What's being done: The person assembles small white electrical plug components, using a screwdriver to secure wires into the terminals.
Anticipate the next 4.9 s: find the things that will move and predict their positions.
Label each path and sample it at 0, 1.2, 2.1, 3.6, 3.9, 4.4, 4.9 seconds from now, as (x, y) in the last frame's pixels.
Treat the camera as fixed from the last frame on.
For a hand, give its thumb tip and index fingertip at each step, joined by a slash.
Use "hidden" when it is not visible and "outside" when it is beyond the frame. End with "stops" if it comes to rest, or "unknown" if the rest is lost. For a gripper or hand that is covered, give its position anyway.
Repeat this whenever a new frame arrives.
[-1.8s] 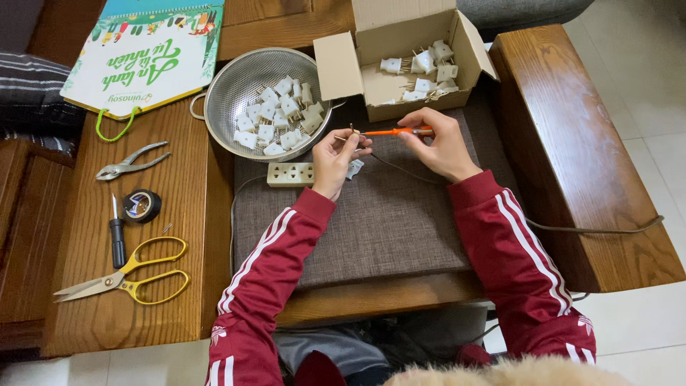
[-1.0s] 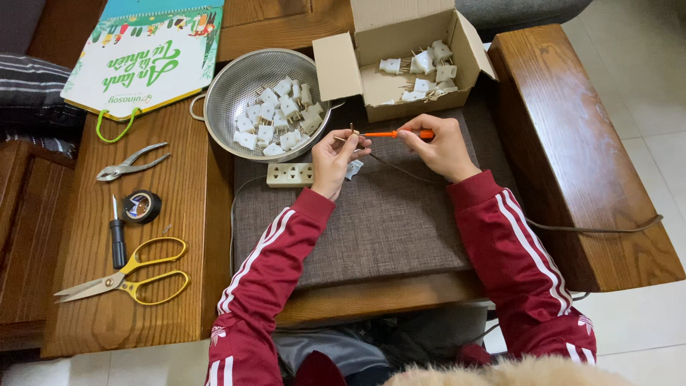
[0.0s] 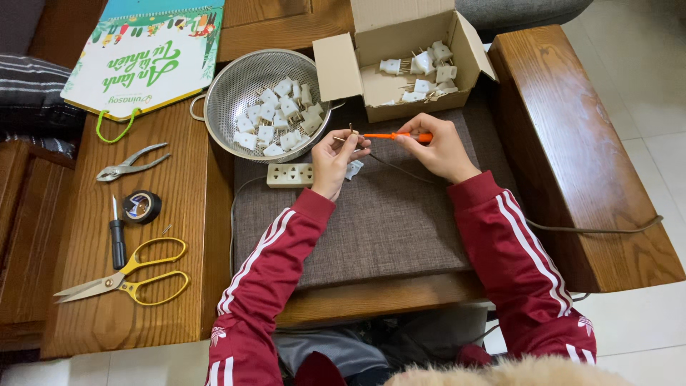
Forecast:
brown power cord with metal prongs: (389, 164) (388, 164) (390, 166) (375, 156) stops
left hand: (355, 135)/(357, 132) (355, 135)/(356, 132) (362, 137)/(360, 130) (363, 138)/(364, 128) (362, 139)/(363, 124) (365, 140)/(365, 125) (371, 146)/(372, 126)
right hand: (399, 140)/(400, 134) (398, 138)/(399, 136) (409, 128)/(409, 121) (381, 160)/(375, 155) (381, 157)/(376, 153) (383, 153)/(379, 153) (385, 145)/(385, 138)

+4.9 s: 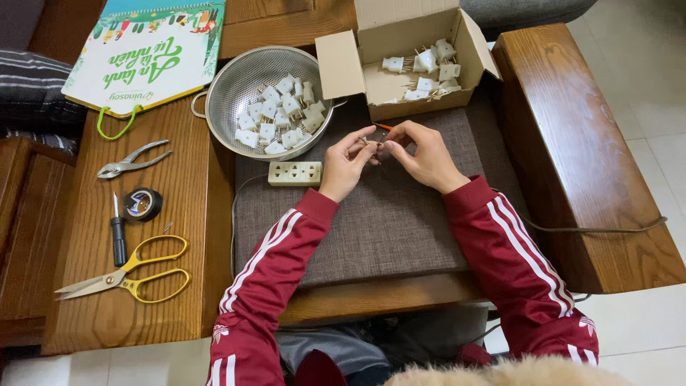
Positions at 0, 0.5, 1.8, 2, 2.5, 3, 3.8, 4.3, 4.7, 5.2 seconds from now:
brown power cord with metal prongs: (381, 153) (385, 177) (381, 181) (381, 182) stops
left hand: (373, 145)/(374, 125) (380, 150)/(380, 128) (376, 146)/(379, 137) (377, 148)/(380, 140) (376, 151)/(381, 144) (377, 152)/(381, 146) (377, 151)/(382, 146) (377, 151)/(381, 146) (379, 153)/(381, 147) (380, 154)/(382, 152)
right hand: (387, 144)/(387, 137) (385, 148)/(384, 143) (385, 145)/(385, 138) (386, 146)/(386, 139) (385, 146)/(386, 140) (385, 147)/(386, 142) (385, 147)/(387, 142) (385, 148)/(386, 142) (386, 146)/(387, 141) (381, 169)/(368, 151)

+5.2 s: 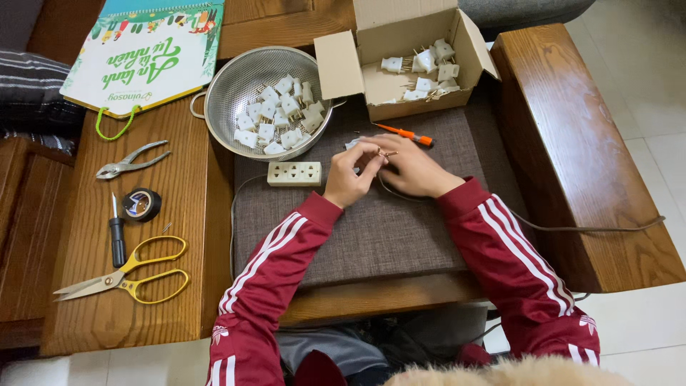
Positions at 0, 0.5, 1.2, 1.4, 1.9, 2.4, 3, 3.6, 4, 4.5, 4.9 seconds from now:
brown power cord with metal prongs: (385, 186) (385, 188) (411, 204) (411, 204) (422, 215) (406, 204) (384, 166) (383, 160) (378, 156) (372, 157) (364, 157)
white plug casing half: hidden hidden (367, 163) (376, 152) (387, 137) (393, 140) (387, 134) (380, 119) (370, 127) (368, 136) (365, 145)
left hand: (380, 154)/(382, 152) (382, 156)/(382, 154) (404, 195)/(410, 191) (404, 200)/(410, 195) (412, 215)/(417, 209) (398, 187)/(412, 180) (368, 138)/(366, 136) (363, 136)/(360, 131) (364, 135)/(352, 126) stops
right hand: (380, 169)/(367, 151) (379, 174)/(384, 167) (375, 170)/(377, 156) (380, 157)/(375, 143) (396, 140)/(390, 127) (392, 137)/(391, 128) (384, 130)/(381, 121) (385, 121)/(379, 106) (378, 129)/(370, 112) (378, 136)/(368, 123) (370, 151)/(363, 139)

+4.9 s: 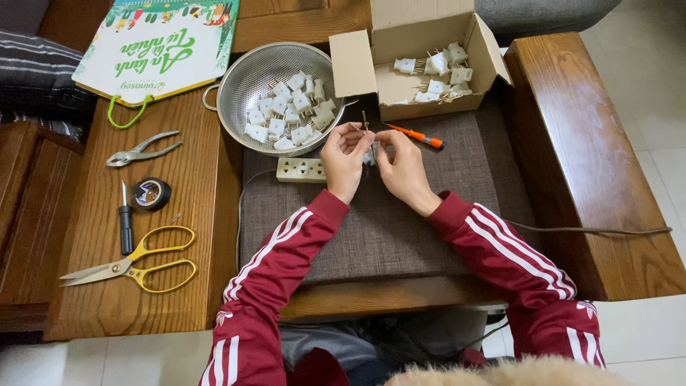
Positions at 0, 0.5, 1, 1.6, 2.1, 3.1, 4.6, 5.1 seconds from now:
brown power cord with metal prongs: (374, 157) (386, 168) (385, 170) (385, 174) (384, 178) (386, 173) (374, 141) (374, 143)
white plug casing half: (375, 145) (381, 138) (380, 136) (378, 135) (380, 138) (375, 134) (370, 125) (370, 129)
left hand: (373, 133)/(359, 123) (375, 133)/(364, 121) (371, 132)/(368, 123) (372, 133)/(372, 124) (377, 137)/(373, 124) (367, 130)/(362, 122) (372, 134)/(361, 113) (369, 133)/(363, 116)
right hand: (380, 150)/(374, 138) (389, 133)/(385, 123) (387, 133)/(387, 122) (380, 137)/(376, 124) (377, 138)/(378, 130) (384, 131)/(388, 128) (380, 140)/(372, 154) (375, 144)/(371, 160)

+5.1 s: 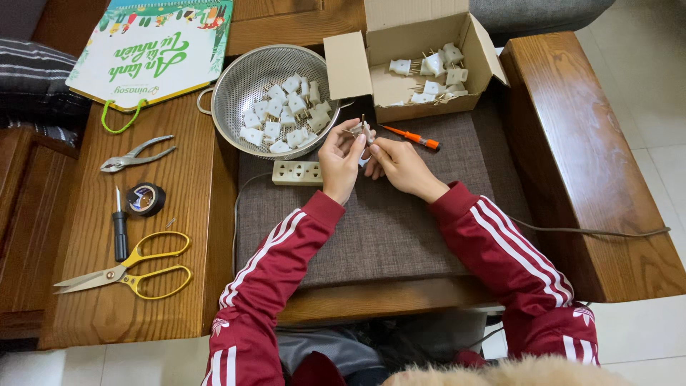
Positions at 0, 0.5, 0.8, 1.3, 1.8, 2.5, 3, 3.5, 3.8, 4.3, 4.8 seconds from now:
brown power cord with metal prongs: (370, 145) (373, 143) (387, 168) (388, 177) stops
left hand: (365, 135)/(358, 118) (368, 140)/(364, 122) (373, 143)/(372, 124) (376, 143)/(374, 124) (374, 142)/(373, 125) (375, 141)/(375, 127) (372, 138)/(372, 124) (372, 138)/(368, 124) stops
right hand: (371, 146)/(367, 163) (373, 141)/(378, 132) (375, 138)/(381, 129) (381, 133)/(383, 125) (378, 134)/(380, 126) (379, 134)/(383, 124) (379, 133)/(378, 133) stops

